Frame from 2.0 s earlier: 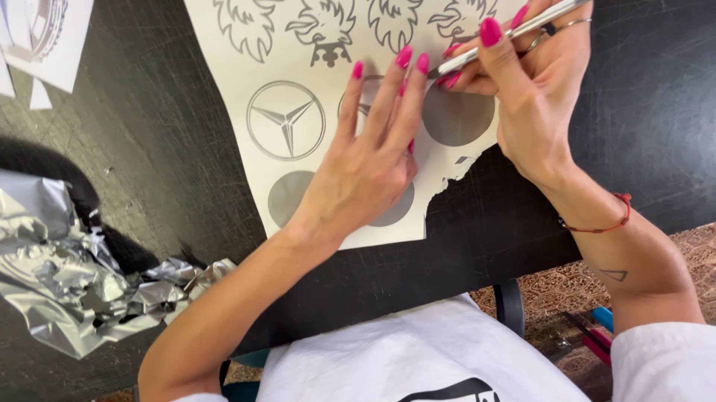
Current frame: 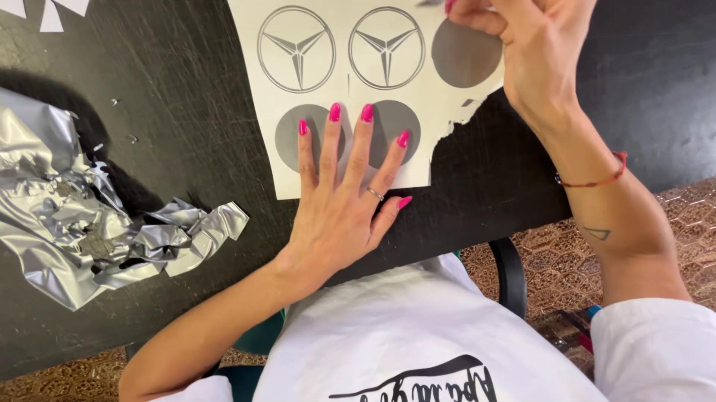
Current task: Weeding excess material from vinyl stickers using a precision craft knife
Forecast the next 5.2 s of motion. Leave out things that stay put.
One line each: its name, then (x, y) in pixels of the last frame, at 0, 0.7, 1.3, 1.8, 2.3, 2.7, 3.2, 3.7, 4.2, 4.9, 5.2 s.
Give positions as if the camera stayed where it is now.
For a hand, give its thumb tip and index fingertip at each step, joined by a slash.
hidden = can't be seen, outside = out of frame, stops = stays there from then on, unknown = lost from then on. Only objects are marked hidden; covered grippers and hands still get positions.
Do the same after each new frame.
silver craft knife: (432, 2) outside outside outside (427, 13) (430, 10) (427, 16) (456, 0) (479, 6) outside outside
left hand: (407, 194)/(406, 137) (405, 187)/(400, 128) (388, 190)/(376, 121) (304, 113)/(315, 78) (340, 124)/(322, 73) (342, 125)/(329, 77) (337, 132)/(325, 134) (325, 121)/(317, 63) (325, 127)/(325, 67) stops
right hand: outside outside outside outside (394, 21)/(419, 14) (397, 16)/(421, 15) (392, 28)/(412, 19) (428, 12)/(440, 3) (451, 8)/(474, 2) outside outside/(458, 0)

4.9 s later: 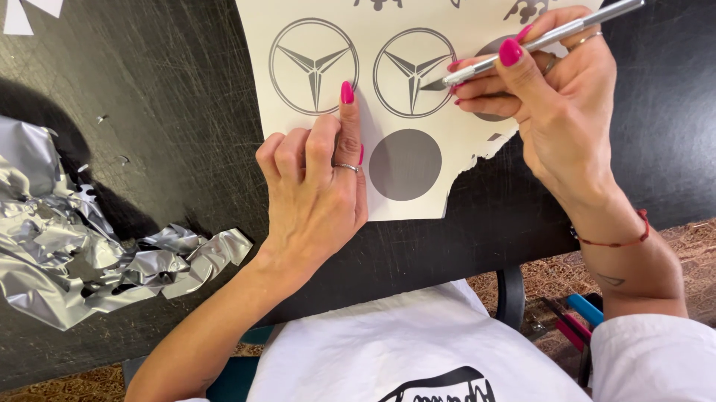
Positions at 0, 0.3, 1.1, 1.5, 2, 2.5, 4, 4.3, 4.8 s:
silver craft knife: (534, 46) (529, 44) (530, 42) (533, 42) (533, 41) (532, 41) (698, 59) outside outside
left hand: (341, 165)/(348, 106) (344, 162)/(347, 105) (343, 162)/(348, 105) (360, 144)/(381, 82) (384, 117)/(419, 62) (384, 100)/(387, 102) (368, 109)/(437, 82) (365, 118)/(438, 86) (445, 263)/(445, 231)
right hand: (501, 43)/(519, 42) (497, 40)/(513, 44) (496, 39)/(517, 42) (500, 41)/(523, 39) (499, 41)/(523, 39) (502, 39)/(524, 38) outside outside outside

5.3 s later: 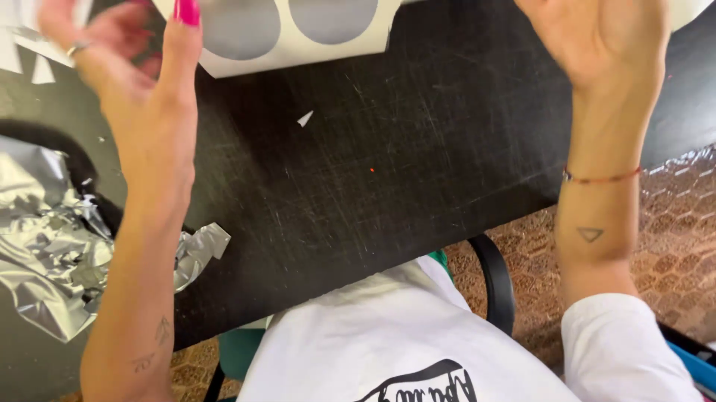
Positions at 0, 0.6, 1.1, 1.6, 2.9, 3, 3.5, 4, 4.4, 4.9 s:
silver craft knife: (566, 41) (491, 2) (465, 57) hidden outside outside outside stops
white sheet of silver vinyl stickers: (285, 28) (307, 57) (324, 87) (319, 74) stops
left hand: (185, 5)/outside (225, 112)/(139, 44) (394, 111)/(354, 17) (402, 106)/(361, 19) (405, 105)/(330, 29) (405, 106)/(331, 31) (410, 110)/(330, 31) stops
right hand: outside (460, 13)/(462, 5) (434, 62)/(435, 59) unknown

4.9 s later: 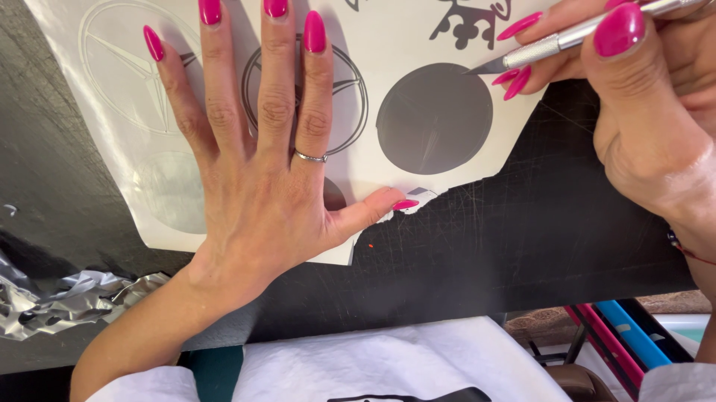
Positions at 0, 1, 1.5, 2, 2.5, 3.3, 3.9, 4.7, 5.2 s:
silver craft knife: (593, 30) (613, 27) (610, 31) (613, 31) (604, 28) (603, 31) (595, 27) (591, 28) (588, 21)
right hand: (612, 23)/(528, 33) outside/(548, 40) outside/(546, 45) outside/(543, 48) outside/(544, 51) outside/(540, 50) outside/(542, 43) outside/(546, 40) outside/(540, 32)

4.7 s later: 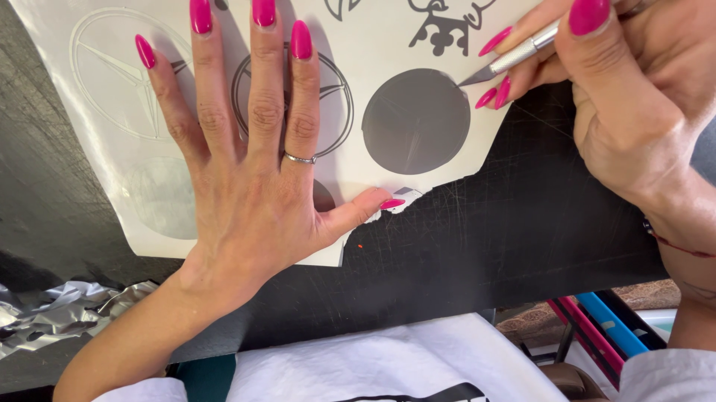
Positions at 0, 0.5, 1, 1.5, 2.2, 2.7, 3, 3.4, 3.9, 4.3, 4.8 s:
silver craft knife: (554, 33) (551, 28) (546, 35) (542, 33) (566, 43) (560, 58) (671, 112) (536, 234) (532, 231) (542, 246) (667, 131)
left hand: (424, 190)/(308, 55) (420, 190)/(310, 52) (418, 189)/(308, 50) (421, 191)/(310, 56) (448, 81)/(463, 76) (450, 138)/(450, 146) (434, 119)/(467, 102) (452, 107)/(459, 109) (460, 105)/(465, 107) (460, 129)/(468, 136) (458, 131)/(463, 131)
right hand: outside/(516, 46) outside/(510, 38) outside/(516, 36) outside/(512, 33) (566, 13)/(540, 51) (583, 1)/(543, 41) (618, 89)/(555, 83) (470, 203)/(530, 220) (468, 198)/(517, 211) (486, 209)/(519, 227) (589, 120)/(678, 108)

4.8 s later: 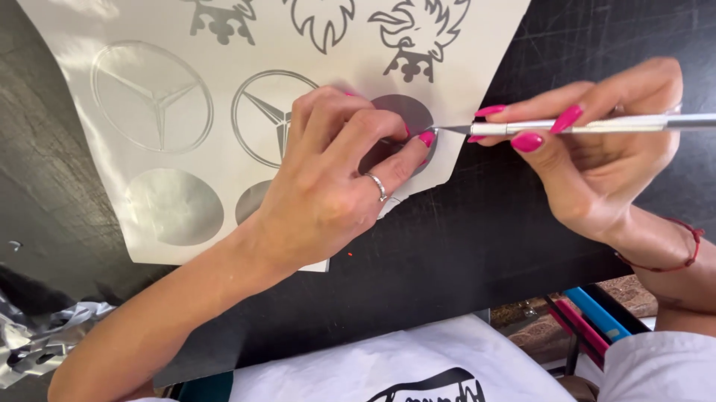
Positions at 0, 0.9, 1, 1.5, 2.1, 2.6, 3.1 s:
left hand: (420, 137)/(423, 135) (418, 132)/(423, 135) (416, 132)/(424, 136) (414, 129)/(425, 134) (400, 123)/(412, 126) (398, 123)/(411, 121) (397, 122)/(411, 130)
right hand: (524, 121)/(586, 106) (512, 123)/(564, 117) (511, 123)/(562, 118) (519, 125)/(575, 121) (516, 124)/(567, 120) (515, 123)/(565, 115) (514, 121)/(562, 112)

